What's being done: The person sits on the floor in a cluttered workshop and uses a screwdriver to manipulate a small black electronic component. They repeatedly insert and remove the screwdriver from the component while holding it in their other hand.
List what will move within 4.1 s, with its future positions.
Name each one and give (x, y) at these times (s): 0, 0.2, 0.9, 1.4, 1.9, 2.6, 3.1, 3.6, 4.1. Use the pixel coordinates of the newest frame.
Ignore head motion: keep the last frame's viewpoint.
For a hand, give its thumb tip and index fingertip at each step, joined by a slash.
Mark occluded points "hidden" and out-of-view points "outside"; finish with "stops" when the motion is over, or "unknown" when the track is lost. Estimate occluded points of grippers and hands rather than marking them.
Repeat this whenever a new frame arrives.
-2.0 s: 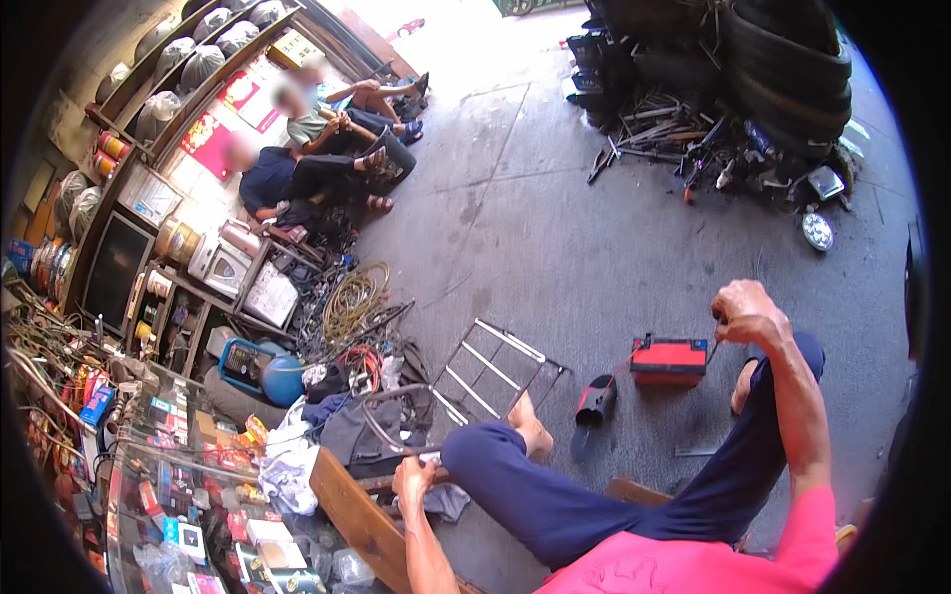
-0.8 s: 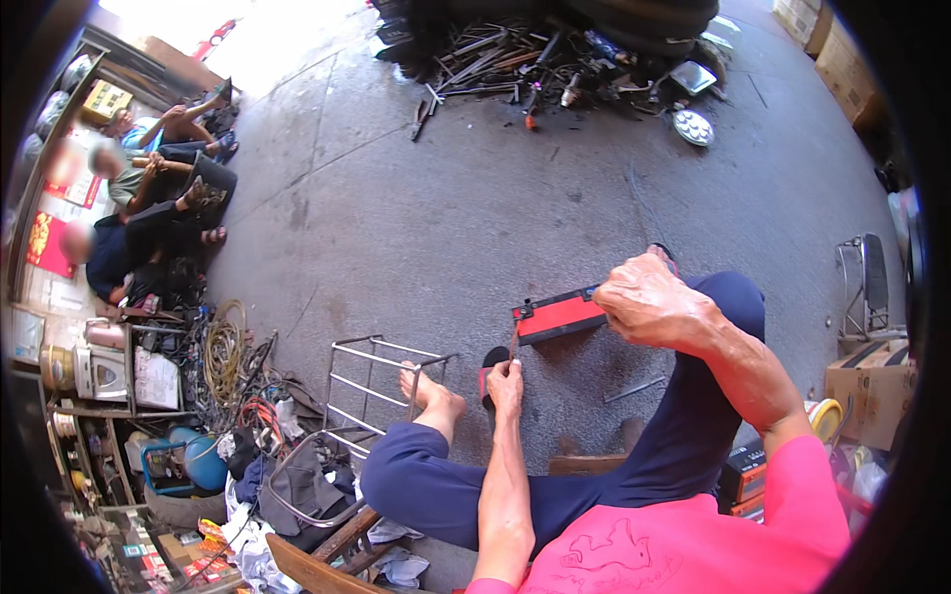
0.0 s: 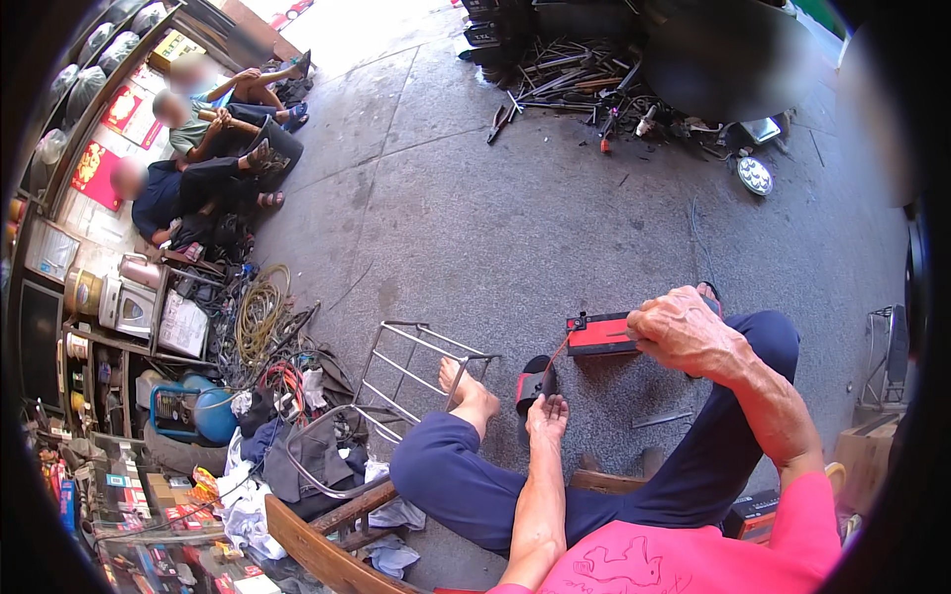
screwdriver: (626, 316) (627, 316) (627, 319) (618, 314) (608, 310) (600, 316) (597, 320) (601, 318) hidden
left hand: (540, 395)/(549, 397) (547, 383)/(559, 384) (543, 353)/(549, 351) (553, 358)/(555, 348) (527, 360)/(520, 352) (546, 385)/(543, 383) (550, 387)/(543, 386) (552, 388)/(543, 386) (550, 372)/(547, 379)
right hand: (646, 341)/(651, 335) (646, 346)/(652, 339) (645, 346)/(647, 338) (636, 334)/(642, 330) (613, 312)/(624, 303) (608, 317)/(619, 310) (606, 318)/(618, 311) (610, 320)/(623, 311) (572, 300)/(570, 287)

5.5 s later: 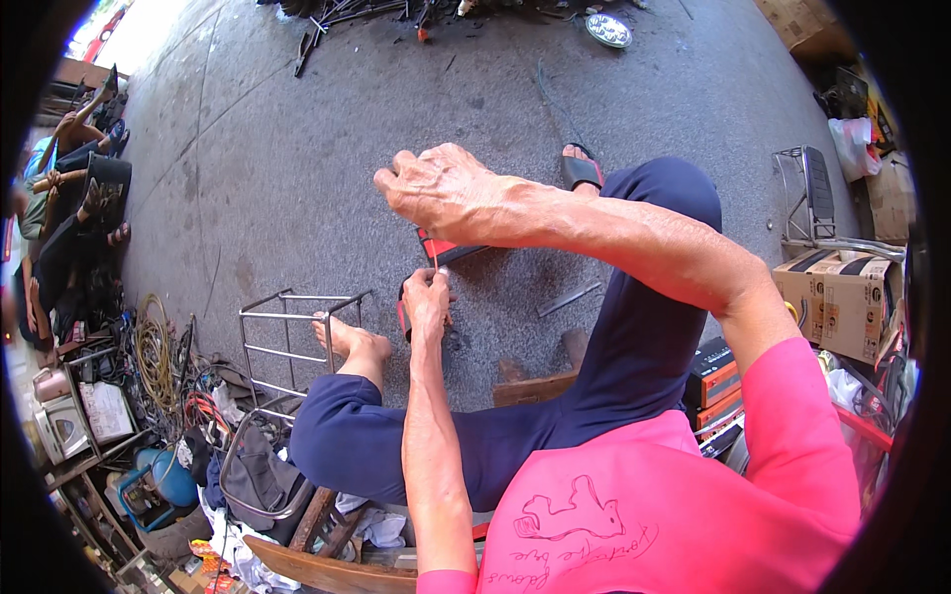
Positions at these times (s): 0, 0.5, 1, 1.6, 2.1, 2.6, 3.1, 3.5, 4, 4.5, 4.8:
orange cable with black ends: (437, 272) (457, 278) (441, 275) (417, 264) (419, 265) (410, 259) (413, 253) hidden hidden hidden hidden
left hand: (443, 270)/(440, 274) (454, 265)/(458, 264) (442, 269)/(445, 269) (412, 271)/(410, 278) (430, 264)/(425, 274) (401, 260)/(402, 264) (417, 253)/(398, 251) (424, 254)/(419, 259) (434, 251)/(428, 250) (429, 249)/(426, 244) (433, 243)/(430, 241)

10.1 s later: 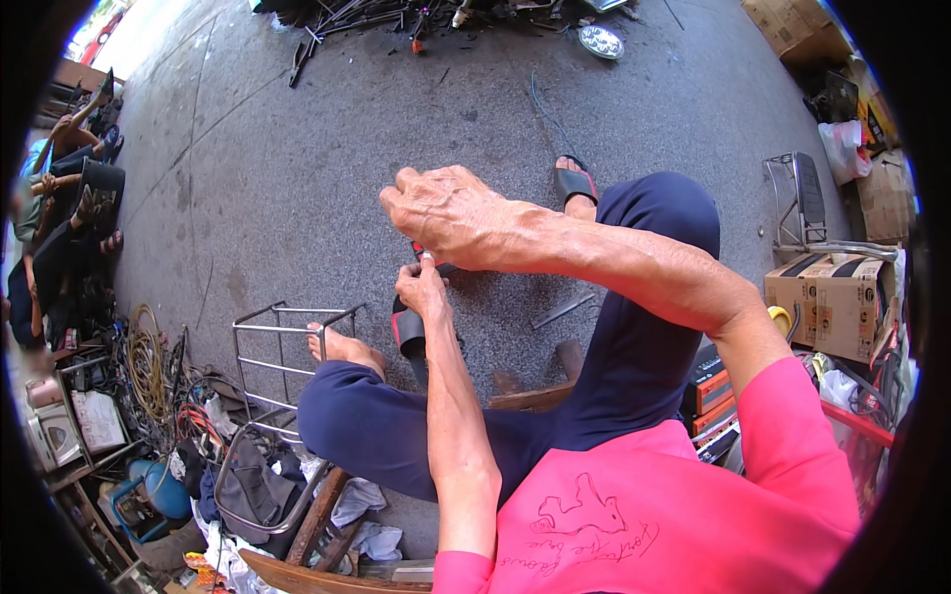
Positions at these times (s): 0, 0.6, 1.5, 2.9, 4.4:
left hand: (425, 253)/(428, 266) (429, 254)/(430, 265) (427, 253)/(431, 265) (402, 266)/(411, 274) (406, 263)/(416, 274)
right hand: (420, 235)/(407, 203) (418, 235)/(406, 199) (417, 228)/(407, 198) (412, 213)/(423, 199) (414, 214)/(424, 199)

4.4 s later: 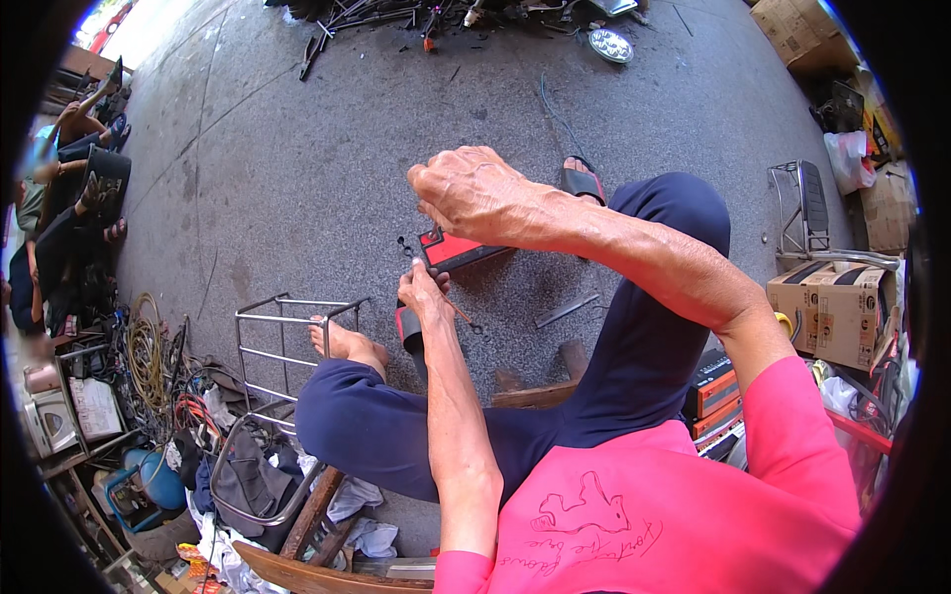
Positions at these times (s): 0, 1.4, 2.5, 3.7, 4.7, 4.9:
orange cable with black ends: (440, 294) (440, 293) (443, 282) (472, 304) stops
screwdriver: hidden (422, 241) (427, 226) (429, 205) stops
left hand: (413, 257)/(423, 268) (413, 253)/(419, 263) (392, 262)/(400, 263) (431, 266)/(437, 262) stops
right hand: (425, 205)/(436, 190) (427, 224)/(447, 209) (439, 223)/(433, 194) (424, 196)/(439, 175) stops

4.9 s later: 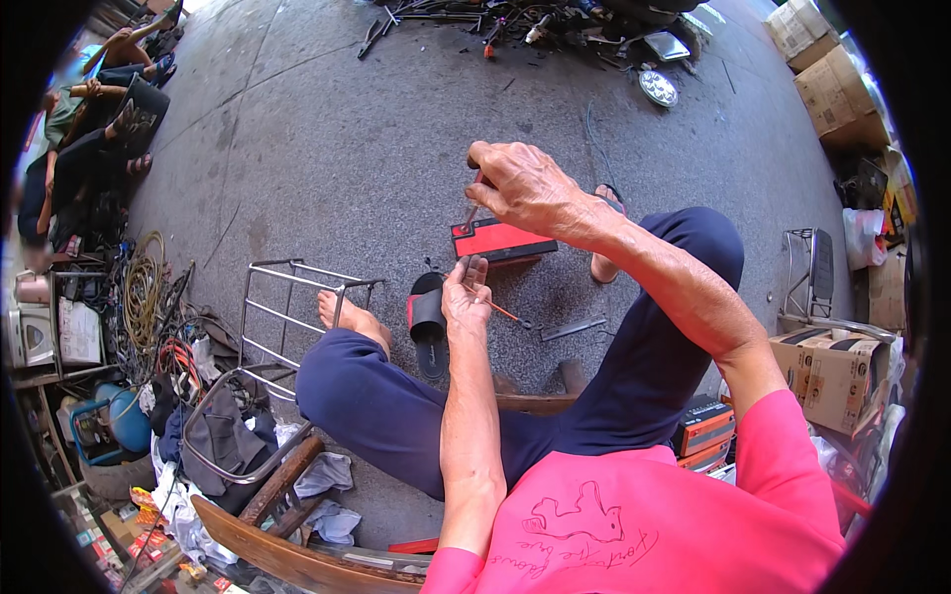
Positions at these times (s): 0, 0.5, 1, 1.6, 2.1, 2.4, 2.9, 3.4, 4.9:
orange cable with black ends: (490, 304) (490, 304) (491, 305) (464, 289) (362, 268) (385, 256) (375, 266) (377, 282) (359, 274)
left hand: (457, 261)/(463, 257) (458, 261)/(463, 258) (458, 261)/(463, 258) (413, 234)/(441, 232) (323, 185)/(338, 181) (366, 184)/(381, 170) (345, 193)/(368, 190) (352, 190)/(354, 195) (322, 192)/(342, 192)
right hand: (473, 191)/(488, 173) (470, 191)/(490, 177) (466, 195)/(468, 177) (468, 187)/(467, 174) (452, 206)/(465, 185) (458, 193)/(468, 167) (465, 198)/(474, 175) (462, 197)/(480, 173) (455, 200)/(465, 170)

